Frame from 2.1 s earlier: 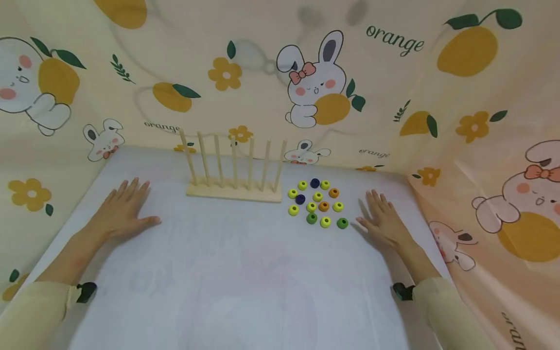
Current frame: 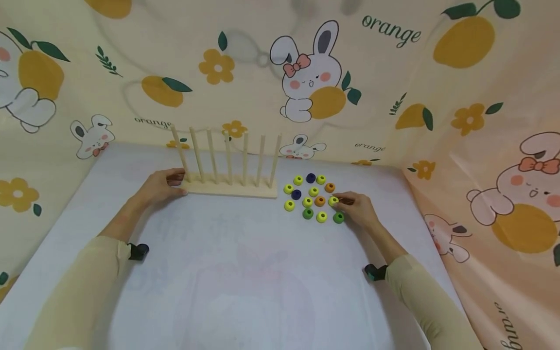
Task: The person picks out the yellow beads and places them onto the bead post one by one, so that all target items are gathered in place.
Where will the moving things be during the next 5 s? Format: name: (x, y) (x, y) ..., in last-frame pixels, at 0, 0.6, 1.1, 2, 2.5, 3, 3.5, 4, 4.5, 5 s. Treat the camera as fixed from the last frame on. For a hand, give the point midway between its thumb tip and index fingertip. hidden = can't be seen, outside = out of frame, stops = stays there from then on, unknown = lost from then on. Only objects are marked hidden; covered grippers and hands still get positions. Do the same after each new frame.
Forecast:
yellow bead: (333, 201) (336, 193) (337, 179) (328, 158) (319, 145) (307, 133) (292, 123) (278, 119) (257, 115) (232, 113)
right hand: (338, 201) (342, 193) (342, 180) (332, 159) (324, 146) (313, 134) (298, 125) (283, 119) (262, 116) (236, 114)

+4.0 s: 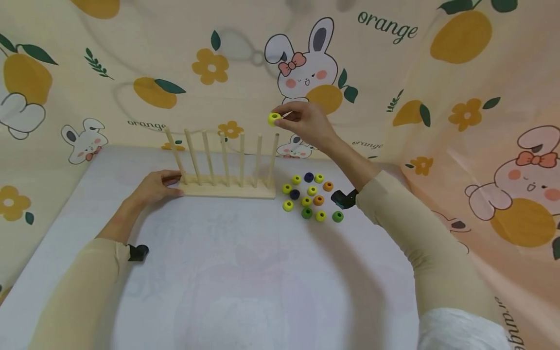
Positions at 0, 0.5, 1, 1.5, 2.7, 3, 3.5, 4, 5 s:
yellow bead: (275, 119) (253, 116) (228, 114) (210, 112) (175, 117) (169, 120) (165, 124) (166, 129) (186, 181)
right hand: (279, 119) (258, 116) (232, 115) (213, 112) (179, 117) (174, 121) (172, 124) (172, 129) (175, 118)

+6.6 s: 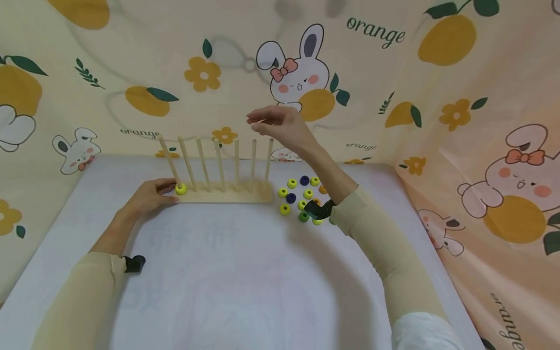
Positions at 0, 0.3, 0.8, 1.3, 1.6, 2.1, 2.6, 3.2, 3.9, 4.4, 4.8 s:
yellow bead: (318, 221) (318, 221) (318, 221) (318, 221) (318, 221) (318, 221) (317, 218) (318, 216) (315, 195) (308, 176) (301, 162)
right hand: (257, 123) (274, 132) (299, 151) (318, 174) (323, 188) (327, 205) (323, 217) (322, 215) (319, 195) (312, 175) (307, 161)

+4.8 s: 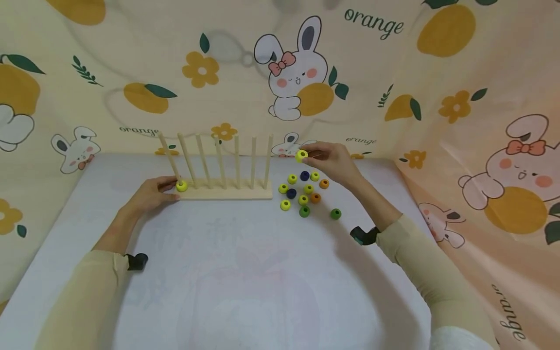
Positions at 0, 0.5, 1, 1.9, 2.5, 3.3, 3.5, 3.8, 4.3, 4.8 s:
yellow bead: (301, 156) (290, 138) (273, 126) (235, 118) (208, 118) (174, 118) (167, 120) (159, 126) (155, 130) (157, 135)
right hand: (307, 156) (295, 138) (278, 127) (240, 119) (214, 118) (181, 119) (174, 120) (166, 126) (163, 130) (165, 136)

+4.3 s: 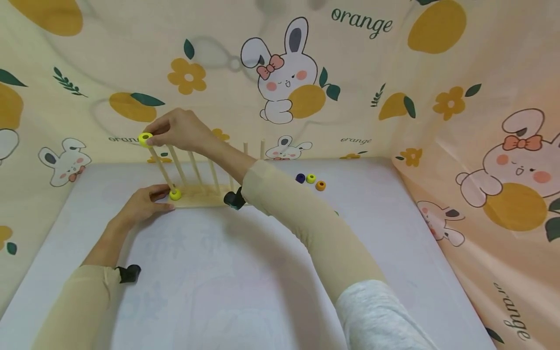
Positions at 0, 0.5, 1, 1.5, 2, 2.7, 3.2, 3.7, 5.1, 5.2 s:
yellow bead: (145, 139) (147, 144) (173, 191) stops
right hand: (152, 139) (154, 145) (158, 131) (183, 122) (221, 118) (264, 124) (290, 138) (311, 151) (316, 176) (315, 176)

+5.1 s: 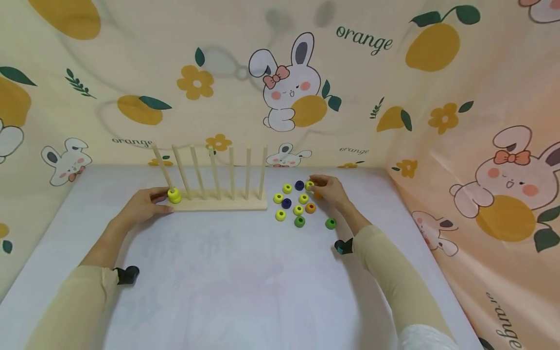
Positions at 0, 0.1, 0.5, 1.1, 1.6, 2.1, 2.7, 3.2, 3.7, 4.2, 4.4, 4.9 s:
yellow bead: (310, 185) (309, 185) (309, 185) (311, 182) (314, 174) (312, 169) (300, 160) (288, 149) (278, 139) (264, 132) (258, 131) (238, 128)
right hand: (314, 182) (314, 183) (313, 183) (317, 181) (319, 174) (316, 169) (304, 160) (293, 151) (282, 140) (267, 132) (261, 131) (243, 128)

